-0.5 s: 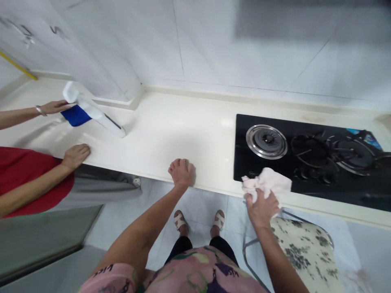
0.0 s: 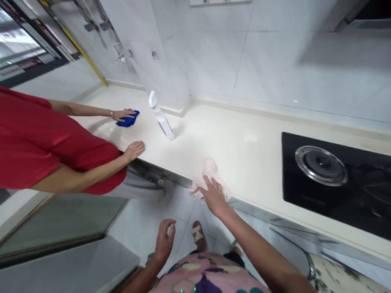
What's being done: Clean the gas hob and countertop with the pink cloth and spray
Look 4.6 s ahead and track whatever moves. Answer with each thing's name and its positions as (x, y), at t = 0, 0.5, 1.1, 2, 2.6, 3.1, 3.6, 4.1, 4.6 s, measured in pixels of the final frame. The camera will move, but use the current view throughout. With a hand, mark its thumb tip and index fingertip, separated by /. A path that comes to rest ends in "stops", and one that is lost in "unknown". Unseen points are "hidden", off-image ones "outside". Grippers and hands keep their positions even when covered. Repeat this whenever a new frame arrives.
pink cloth: (208, 179) (183, 166) (319, 221) (205, 189) (223, 188) (243, 171) (263, 148) (279, 146) (280, 165)
left hand: (175, 225)/(175, 225) (164, 228)/(162, 228) (201, 217)/(197, 217) (177, 215)/(177, 211) (225, 181)/(227, 180) (242, 179)/(240, 166) (268, 153)/(262, 143) (286, 150)/(280, 142) (282, 171)/(283, 161)
right hand: (208, 197)/(199, 189) (182, 177)/(176, 167) (327, 236)/(322, 223) (219, 185)/(219, 180) (242, 191)/(237, 188) (305, 189)/(303, 185) (297, 194)/(301, 188) stops

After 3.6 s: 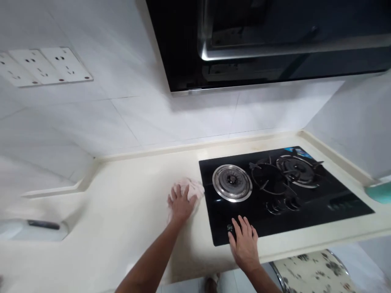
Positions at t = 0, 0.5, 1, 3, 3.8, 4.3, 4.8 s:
pink cloth: (186, 195) (198, 186) (205, 208) (207, 231) (200, 227) (197, 209) (197, 209)
white spray bottle: (31, 230) (31, 230) (31, 230) (16, 233) (140, 213) (212, 181) (256, 159)
left hand: (193, 197)/(187, 187) (207, 186)/(201, 177) (210, 212)/(208, 199) (58, 227)/(43, 233) (154, 223)/(147, 215) (219, 205)/(210, 194) (254, 187)/(239, 174)
right hand: (230, 232)/(232, 220) (231, 235)/(233, 222) (231, 236)/(231, 223) (207, 233)/(213, 221) (202, 224)/(199, 213) (221, 193)/(225, 170) (249, 155)/(259, 148)

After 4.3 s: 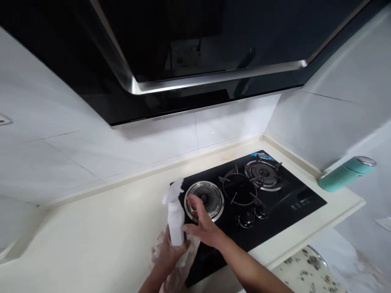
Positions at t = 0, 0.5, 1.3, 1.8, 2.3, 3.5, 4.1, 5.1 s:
white spray bottle: (175, 215) (218, 179) (225, 172) (224, 170) (223, 172) (208, 180) (101, 260) (48, 276)
left hand: (187, 239)/(180, 227) (221, 209)/(209, 195) (222, 198)/(220, 189) (224, 194)/(220, 186) (223, 192)/(220, 185) unknown
right hand: (182, 229)/(189, 197) (209, 178)/(221, 166) (217, 162)/(223, 159) (216, 160)/(220, 157) (216, 160)/(219, 158) (199, 178)/(207, 162) (216, 263)/(211, 256) (173, 290)/(171, 269)

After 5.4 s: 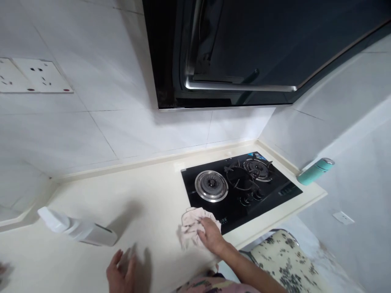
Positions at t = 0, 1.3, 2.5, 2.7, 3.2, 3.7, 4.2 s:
pink cloth: (198, 226) (255, 176) (224, 165) (237, 159) (223, 161) (236, 160) (236, 161)
left hand: (132, 255)/(122, 252) (172, 217)/(166, 217) (171, 219)/(165, 220) (172, 219)/(165, 220) (172, 219)/(165, 219) (182, 206)/(176, 205) (230, 185)/(230, 182)
right hand: (199, 232)/(197, 226) (256, 177)/(247, 172) (223, 170)/(218, 167) (232, 162)/(230, 160) (216, 164)/(214, 162) (234, 166)/(228, 164) (232, 167)/(227, 164)

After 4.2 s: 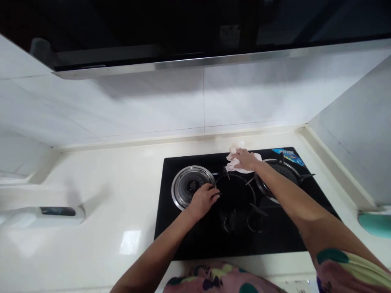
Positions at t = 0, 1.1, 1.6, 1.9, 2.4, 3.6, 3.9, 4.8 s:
pink cloth: (242, 160) (242, 160) (241, 161) (242, 161) (240, 162) (226, 176) (234, 174) (238, 176)
black burner grate: (235, 194) (195, 189) (195, 189) (195, 190) (193, 187) stops
left hand: (216, 196)/(219, 191) (176, 189)/(180, 187) (178, 194)/(181, 192) (175, 192)/(178, 191) (157, 199)/(154, 190) (149, 200)/(146, 195) stops
right hand: (234, 167)/(231, 159) (233, 166)/(230, 159) (233, 165)/(231, 158) (234, 165)/(231, 159) (230, 167)/(228, 160) (214, 180)/(216, 169) (225, 175)/(228, 164) (231, 179)/(231, 168)

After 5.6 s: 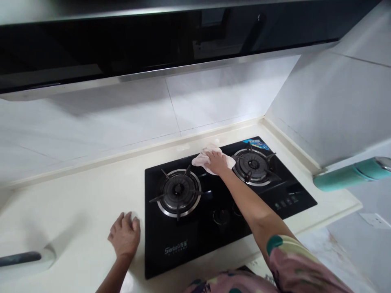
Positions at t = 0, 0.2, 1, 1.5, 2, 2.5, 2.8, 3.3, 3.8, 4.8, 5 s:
pink cloth: (213, 161) (213, 172) (220, 177) (295, 173) (282, 193) (257, 197) (246, 192) (209, 168) (223, 190) (233, 192) (234, 196)
right hand: (206, 163)/(206, 153) (211, 181)/(207, 173) (218, 184)/(215, 176) (297, 174)/(300, 166) (273, 201)/(272, 192) (254, 200)/(245, 199) (240, 194)/(237, 195) (203, 170)/(198, 161) (218, 201)/(209, 199) (232, 207)/(231, 210) (233, 209)/(232, 211)

